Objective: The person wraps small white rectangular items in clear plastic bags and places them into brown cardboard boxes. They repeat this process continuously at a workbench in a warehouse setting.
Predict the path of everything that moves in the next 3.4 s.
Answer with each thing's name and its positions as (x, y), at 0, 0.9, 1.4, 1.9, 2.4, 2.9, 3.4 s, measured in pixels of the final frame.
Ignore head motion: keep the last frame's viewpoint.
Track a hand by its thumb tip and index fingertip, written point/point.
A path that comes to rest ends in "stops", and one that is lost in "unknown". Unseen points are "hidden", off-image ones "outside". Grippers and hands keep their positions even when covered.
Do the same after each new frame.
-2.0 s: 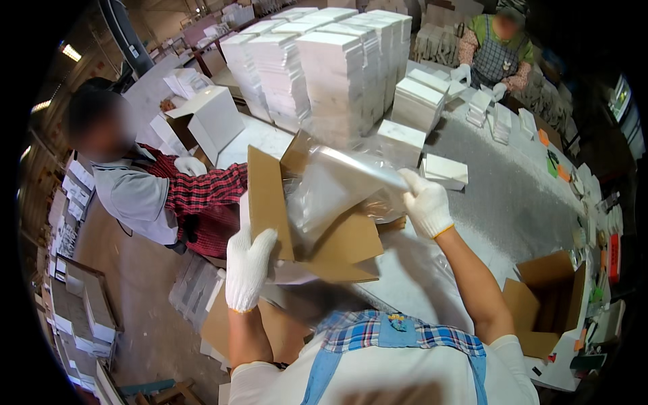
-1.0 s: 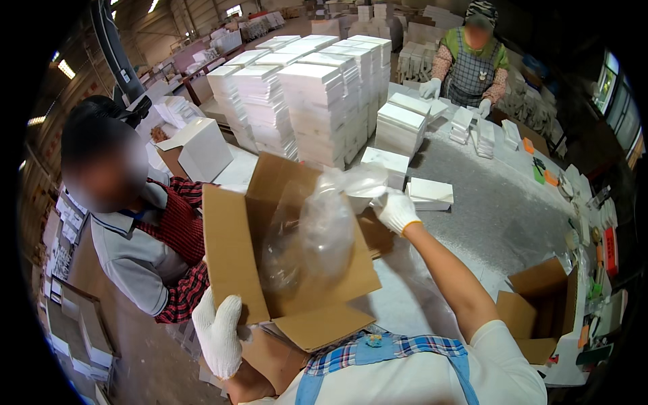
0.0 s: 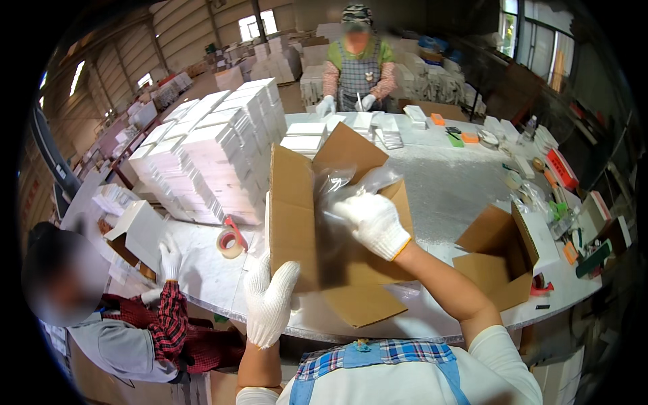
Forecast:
open cardboard box, white outside: (339, 228) (377, 224) (386, 226) (453, 134) (503, 144) (495, 189) (489, 188)
crumpled clear plastic: (342, 197) (390, 221) (404, 240) (452, 165) (510, 175) (493, 195) (480, 193)
left hand: (290, 266)/(294, 253) (320, 230)/(324, 217) (323, 200)/(316, 178) (328, 235)/(326, 217) (346, 272)/(347, 260) (365, 284)/(367, 274) (351, 268)/(352, 257)
right hand: (350, 219)/(339, 211) (431, 205)/(454, 165) (444, 208)/(449, 209) (490, 157)/(490, 164) (526, 154)/(536, 165) (516, 182)/(523, 179) (336, 323)/(307, 312)

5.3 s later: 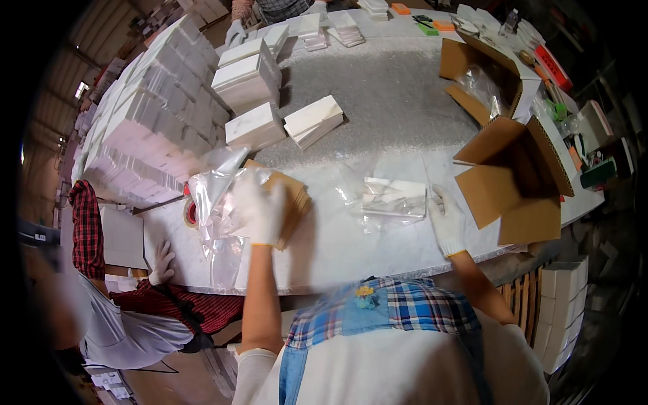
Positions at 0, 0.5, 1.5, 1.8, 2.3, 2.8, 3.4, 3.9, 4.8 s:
clear plastic wrapping strip: (375, 197) (378, 192) (395, 167) (396, 167) (391, 167) (386, 166) (385, 165) (387, 161) (395, 164)
white marble tile: (312, 116) (312, 116) (312, 116) (312, 116) (312, 116) (312, 116) (319, 114) (316, 118) (380, 179)
left hand: (271, 186)/(248, 168) (361, 177)/(361, 169) (376, 177)/(378, 180) (373, 176)/(376, 181) (373, 185)/(378, 189) (364, 172)/(362, 175) (324, 126)/(313, 106) (320, 129)/(304, 111) (382, 201)/(362, 171)
right hand: (427, 205)/(433, 189) (379, 197)/(383, 171) (405, 147)/(402, 154) (409, 174)/(411, 170) (405, 177)/(403, 181) (398, 160)/(399, 156) stops

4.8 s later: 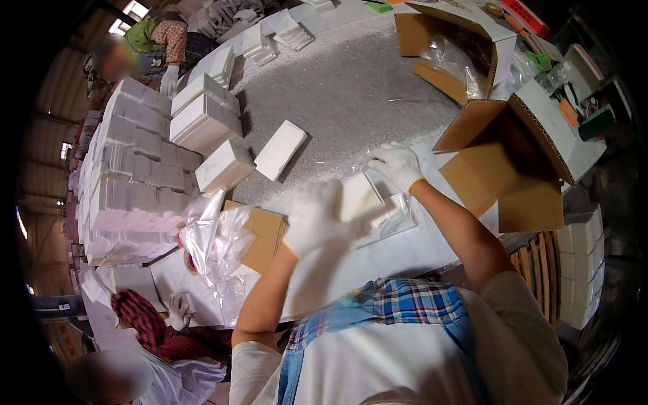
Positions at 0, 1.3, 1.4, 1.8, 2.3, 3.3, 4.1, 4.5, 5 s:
clear plastic wrapping strip: (367, 177) (361, 177) (364, 181) (399, 267) (389, 252) (394, 243) (393, 241) (396, 248) (397, 246)
white marble tile: (352, 199) (380, 218) (380, 218) (380, 218) (380, 218) (380, 218) (380, 218) hidden hidden
white marble tile: (280, 148) (280, 148) (280, 148) (280, 148) (280, 148) (286, 141) (362, 203) (385, 216) (380, 218)
left hand: (360, 220)/(333, 193) (355, 189)/(352, 177) (353, 188)/(354, 179) (377, 289)/(379, 278) (389, 292)/(391, 286) (297, 158)/(278, 135) (361, 224)/(349, 181) (389, 237)/(376, 195) (375, 230)/(368, 190)
right hand: (372, 161)/(374, 158) (377, 161)/(374, 153) (382, 164)/(378, 153) (424, 265)/(411, 252) (411, 289)/(406, 286) (405, 277)/(403, 275) (406, 277)/(400, 271) (397, 279)/(399, 273) (405, 275)/(401, 273)

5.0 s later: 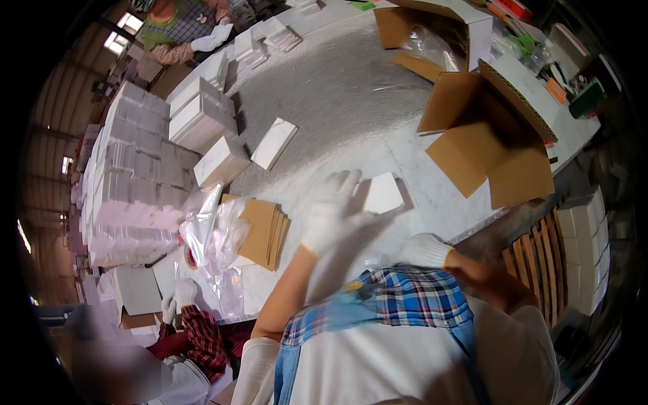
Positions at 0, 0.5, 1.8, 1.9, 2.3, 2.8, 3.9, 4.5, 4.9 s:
clear plastic wrapping strip: (390, 231) (369, 236) (354, 179) (355, 181) (356, 179) (363, 168) (360, 197) (370, 196) (371, 195)
white marble tile: (273, 143) (273, 143) (275, 139) (276, 139) (294, 148) (371, 194) (359, 196) hidden hidden
left hand: (363, 211)/(352, 172) (356, 252)/(340, 203) (289, 156)/(269, 135) (288, 156)/(270, 134) (304, 168)/(285, 140) (378, 218)/(362, 179) (332, 209)/(336, 198) (365, 218)/(346, 184) (365, 222)/(352, 186)
right hand: (400, 260)/(396, 258) (400, 239)/(388, 234) (362, 157)/(364, 157) (363, 158)/(365, 159) (362, 155)/(362, 154) (360, 143)/(360, 141) (387, 201)/(382, 194) (394, 218)/(389, 214) (394, 216)/(390, 212)

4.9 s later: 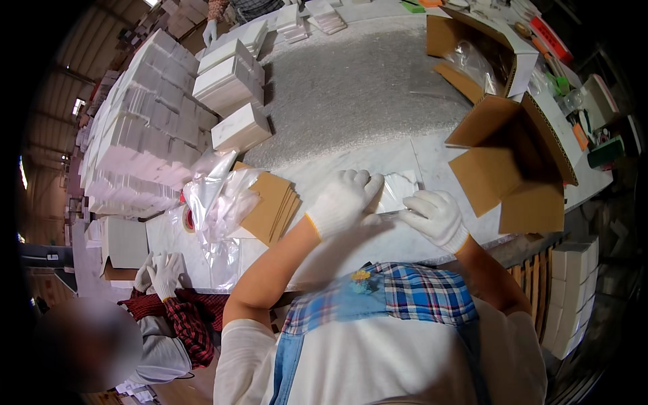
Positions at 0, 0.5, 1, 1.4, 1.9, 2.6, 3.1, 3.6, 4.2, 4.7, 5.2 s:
clear plastic wrapping strip: (393, 192) (393, 191) (396, 192) (386, 197) (387, 194) (390, 212) (395, 224) (396, 221) (405, 226) (326, 262) (338, 249)
small stack of white marble tiles: (387, 196) (389, 194) (391, 195) (391, 194) (391, 187) (392, 202) (397, 218) (394, 217) (405, 222) (333, 258) (344, 247)
left hand: (380, 218)/(375, 180) (374, 212)/(373, 179) (379, 219)/(378, 180) (376, 220)/(370, 176) (371, 179)/(372, 173) (376, 211)/(356, 189) (394, 255)/(354, 205) (385, 250)/(352, 202) (404, 240)/(385, 198) (363, 260)/(329, 226) (357, 259)/(327, 228)
right hand: (412, 218)/(409, 213) (418, 220)/(412, 209) (423, 220)/(423, 210) (407, 176)/(414, 150) (411, 159)/(405, 155) (410, 205)/(411, 162) (422, 234)/(418, 173) (413, 238)/(421, 175) (413, 242)/(401, 187) (351, 276)/(316, 235) (360, 264)/(351, 202)

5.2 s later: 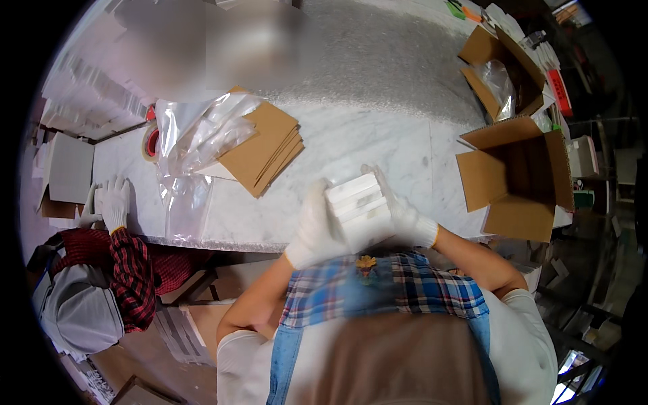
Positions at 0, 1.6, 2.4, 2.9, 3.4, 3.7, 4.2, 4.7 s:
clear plastic wrapping strip: (359, 211) (516, 176) (498, 168) (516, 174) stops
small stack of white marble tiles: (359, 211) (516, 176) (498, 168) (516, 174) stops
open cardboard box, white outside: (516, 177) (512, 171) (517, 160) (504, 151) (524, 212) stops
left hand: (361, 227)/(330, 185) (511, 167)/(506, 166) (524, 149)/(512, 152) (493, 166)/(486, 180) (325, 267)/(337, 266) (271, 348)/(270, 348) (265, 349)/(266, 342) (258, 350)/(265, 345)
right hand: (361, 233)/(372, 163) (552, 163)/(556, 143) (555, 162)/(549, 139) (553, 151)/(555, 132) (566, 209)/(570, 184) (433, 291)/(423, 264) (325, 296)/(317, 267) (306, 291)/(313, 272)

